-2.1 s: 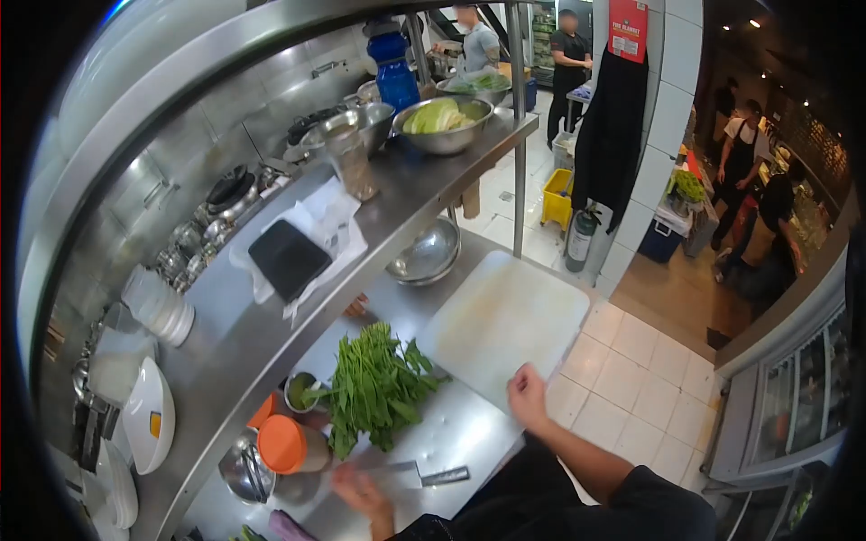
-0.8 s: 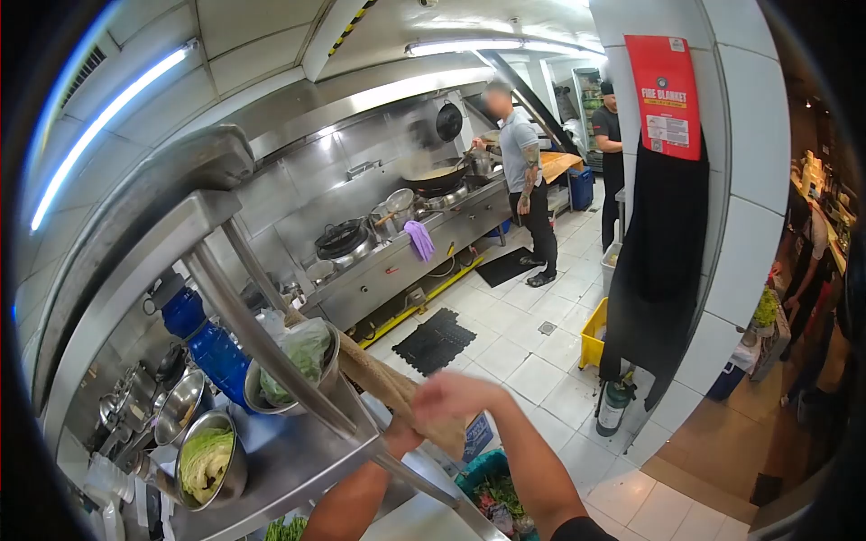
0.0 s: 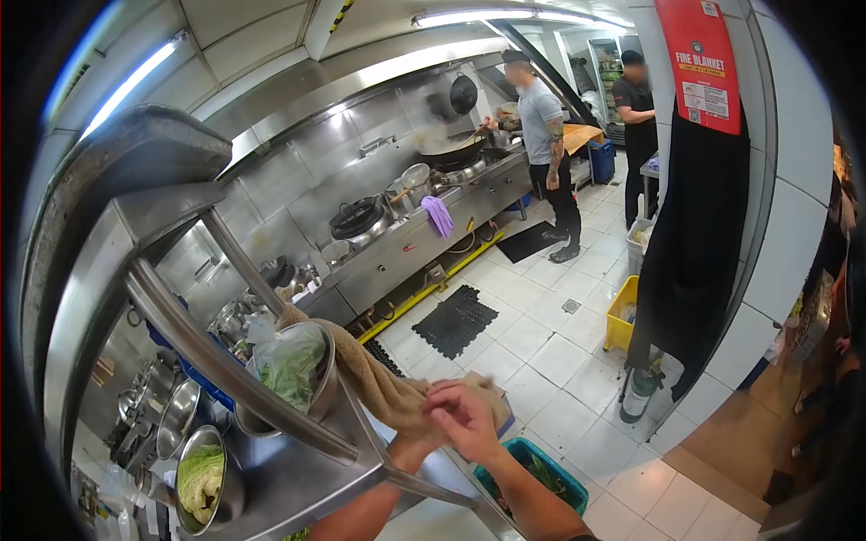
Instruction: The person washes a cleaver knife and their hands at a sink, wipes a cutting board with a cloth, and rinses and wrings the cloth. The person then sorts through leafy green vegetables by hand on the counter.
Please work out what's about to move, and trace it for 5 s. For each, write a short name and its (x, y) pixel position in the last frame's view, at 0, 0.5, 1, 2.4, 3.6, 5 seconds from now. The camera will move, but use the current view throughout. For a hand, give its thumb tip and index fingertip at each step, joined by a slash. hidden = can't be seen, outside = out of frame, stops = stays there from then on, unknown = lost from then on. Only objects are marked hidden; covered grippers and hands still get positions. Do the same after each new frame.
brown towel: (399, 392) (404, 394) (390, 395) (409, 478) hidden outside
left hand: (433, 398)/(452, 388) (444, 366)/(448, 363) (477, 360)/(477, 362) outside outside outside
right hand: (431, 411)/(425, 402) (421, 397)/(416, 390) (393, 410)/(397, 406) (441, 488)/(440, 470) outside outside

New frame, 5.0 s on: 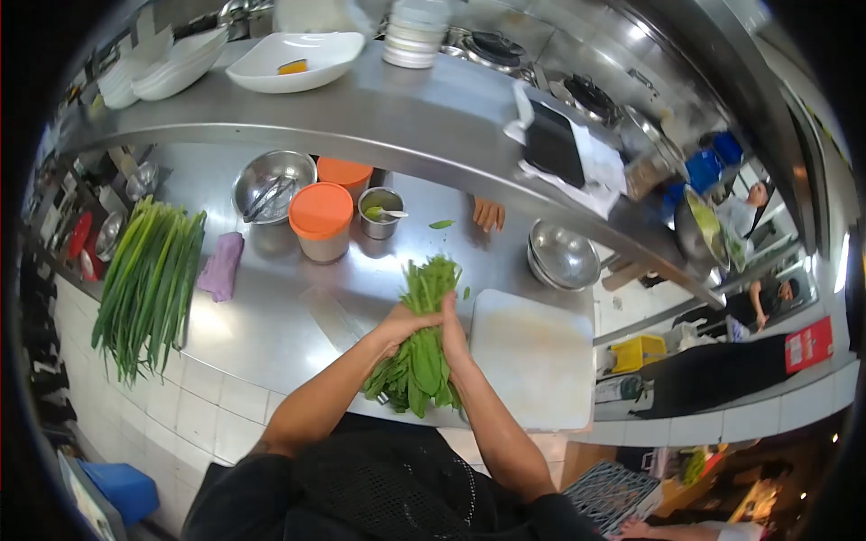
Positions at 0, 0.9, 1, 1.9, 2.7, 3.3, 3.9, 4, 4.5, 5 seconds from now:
bunch of leafy greens: (422, 341) (195, 406) (157, 405) hidden hidden hidden hidden hidden hidden hidden
steel mixing bowl: hidden (107, 237) (107, 237) (107, 237) (94, 233) (86, 232) (111, 242) (125, 265) (132, 261) (134, 261)
left hand: (444, 314)/(441, 301) (190, 380)/(210, 351) (157, 378)/(173, 349) unknown
right hand: (450, 294)/(428, 296) (176, 350)/(201, 352) (138, 363)/(162, 360) unknown

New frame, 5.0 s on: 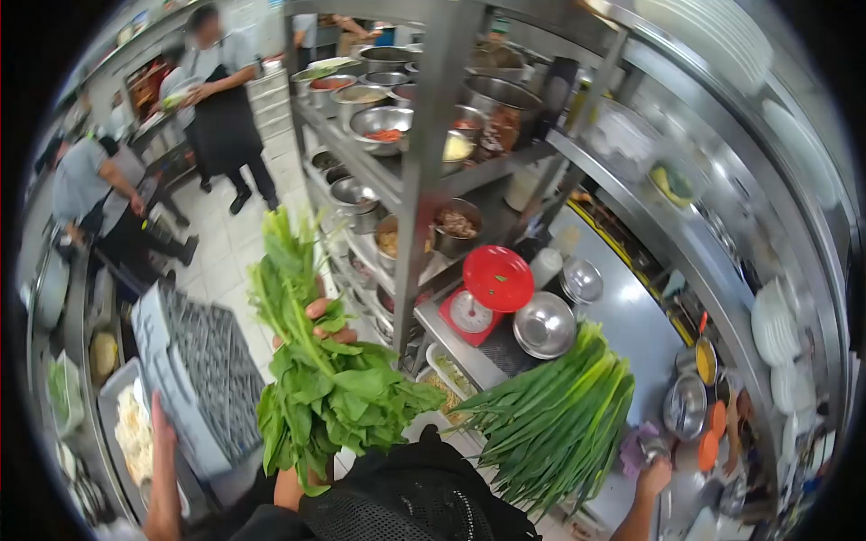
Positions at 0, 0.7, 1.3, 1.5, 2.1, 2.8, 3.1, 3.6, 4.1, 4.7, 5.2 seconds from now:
bunch of leafy greens: (318, 362) (323, 368) (316, 383) (314, 387) (326, 378) (332, 371) (376, 365) (488, 301) (507, 254) (497, 275) (497, 278)
steel mixing bowl: (652, 446) (680, 399) (530, 287) (526, 288) (573, 339) (573, 339) (573, 339) (573, 339) (573, 339) hidden hidden
left hand: (279, 333)/(310, 291) (286, 343)/(325, 279) (279, 372)/(322, 303) (273, 373)/(314, 308) (291, 369)/(344, 298) (294, 376)/(349, 326) (347, 357)/(401, 334) (498, 262)/(511, 255) (554, 243)/(548, 246) (552, 265)/(540, 260) (547, 255)/(517, 241)
right hand: (655, 467)/(658, 461) (681, 428)/(684, 428) (525, 299)/(532, 312) (526, 300)/(525, 314) (557, 335)/(552, 349) (540, 327)/(527, 317) (542, 345)/(520, 307) (513, 311)/(558, 251) (561, 234)/(563, 243) (558, 254)/(544, 251) (568, 265)/(544, 259)

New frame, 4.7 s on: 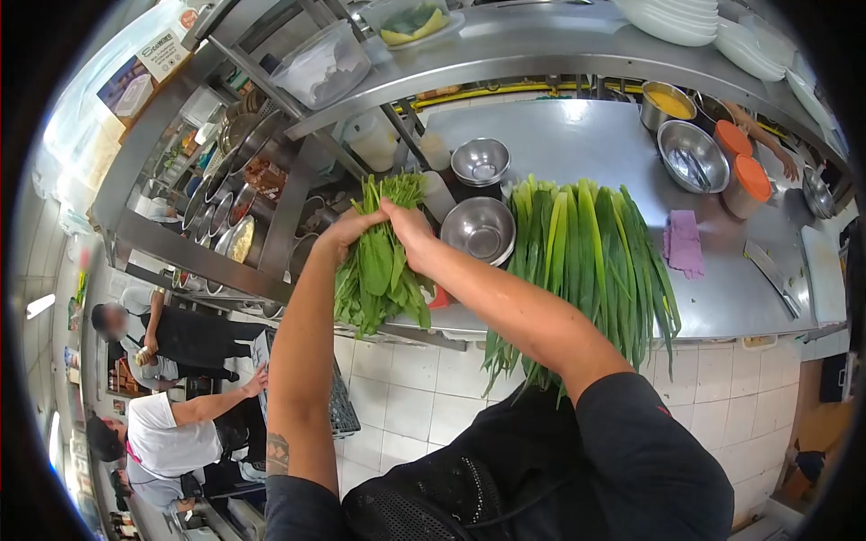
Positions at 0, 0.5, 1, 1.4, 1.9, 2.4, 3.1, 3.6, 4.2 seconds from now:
left hand: (391, 212)/(391, 213) (381, 210)/(366, 219) (350, 201)/(347, 224) (339, 211)/(340, 225) (271, 343)/(287, 320) (406, 501)/(419, 494) (416, 495)/(426, 492) (413, 469)/(422, 466) (314, 345)/(309, 332)

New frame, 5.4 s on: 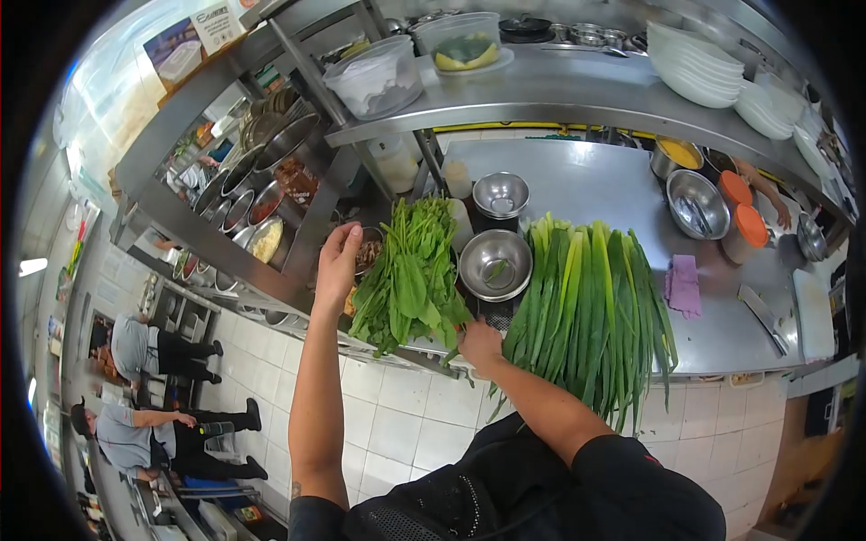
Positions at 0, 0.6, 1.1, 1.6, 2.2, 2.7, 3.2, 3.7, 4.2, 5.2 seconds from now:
bunch of leafy greens: (413, 277) (413, 277) (413, 277) (412, 278) (418, 276) (410, 275) (413, 279) (413, 285) (413, 282) (495, 252)
left hand: (357, 229)/(358, 228) (353, 226)/(359, 231) (367, 226)/(368, 254) (394, 231)/(378, 250) (415, 234)/(407, 262) (407, 228)/(425, 250) (409, 222)/(424, 251) (392, 224)/(414, 245) (399, 228)/(416, 240) (495, 170)/(514, 188)
right hand: (463, 336)/(470, 324) (486, 333)/(488, 327) (490, 244)/(486, 258) (432, 229)/(413, 235) (432, 235)/(414, 241) (430, 234)/(412, 236) (431, 226)/(409, 232) (428, 227)/(423, 237) (428, 232)/(424, 241) (503, 174)/(480, 185)

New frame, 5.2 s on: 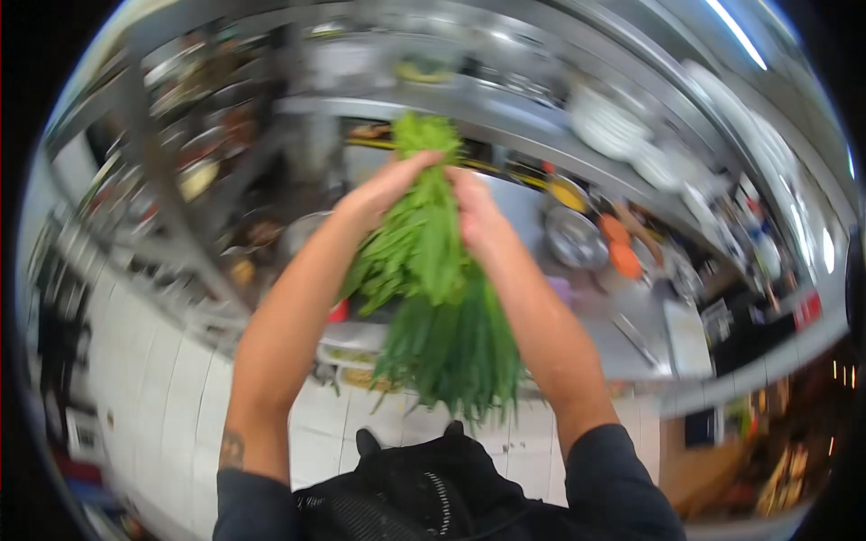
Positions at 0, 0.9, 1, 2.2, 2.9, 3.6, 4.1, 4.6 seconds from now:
bunch of leafy greens: (422, 223) (596, 332) (594, 333) (597, 320) stops
steel mixing bowl: (311, 237) (311, 237) (311, 237) (298, 262) (353, 302) (290, 277) (294, 317) (301, 304)
loose green leaf scraps: hidden hidden hidden (329, 252) (456, 265) hidden hidden hidden
loose green leaves: (391, 267) (391, 267) (391, 267) (391, 267) (391, 267) (391, 267) (380, 273) (410, 260)
left hand: (442, 157)/(447, 178) (619, 304)/(603, 300) (614, 302)/(597, 300) (307, 258)/(295, 276) (348, 302)/(338, 304) (325, 286)/(317, 299) (291, 341)/(283, 355) (307, 312)/(299, 309)
right hand: (437, 167)/(415, 172) (619, 308)/(610, 309) (616, 310)/(613, 310) (530, 283)/(531, 284) (456, 261)/(458, 251) (432, 270)/(428, 263) (381, 276)/(376, 271) (409, 261)/(410, 257)

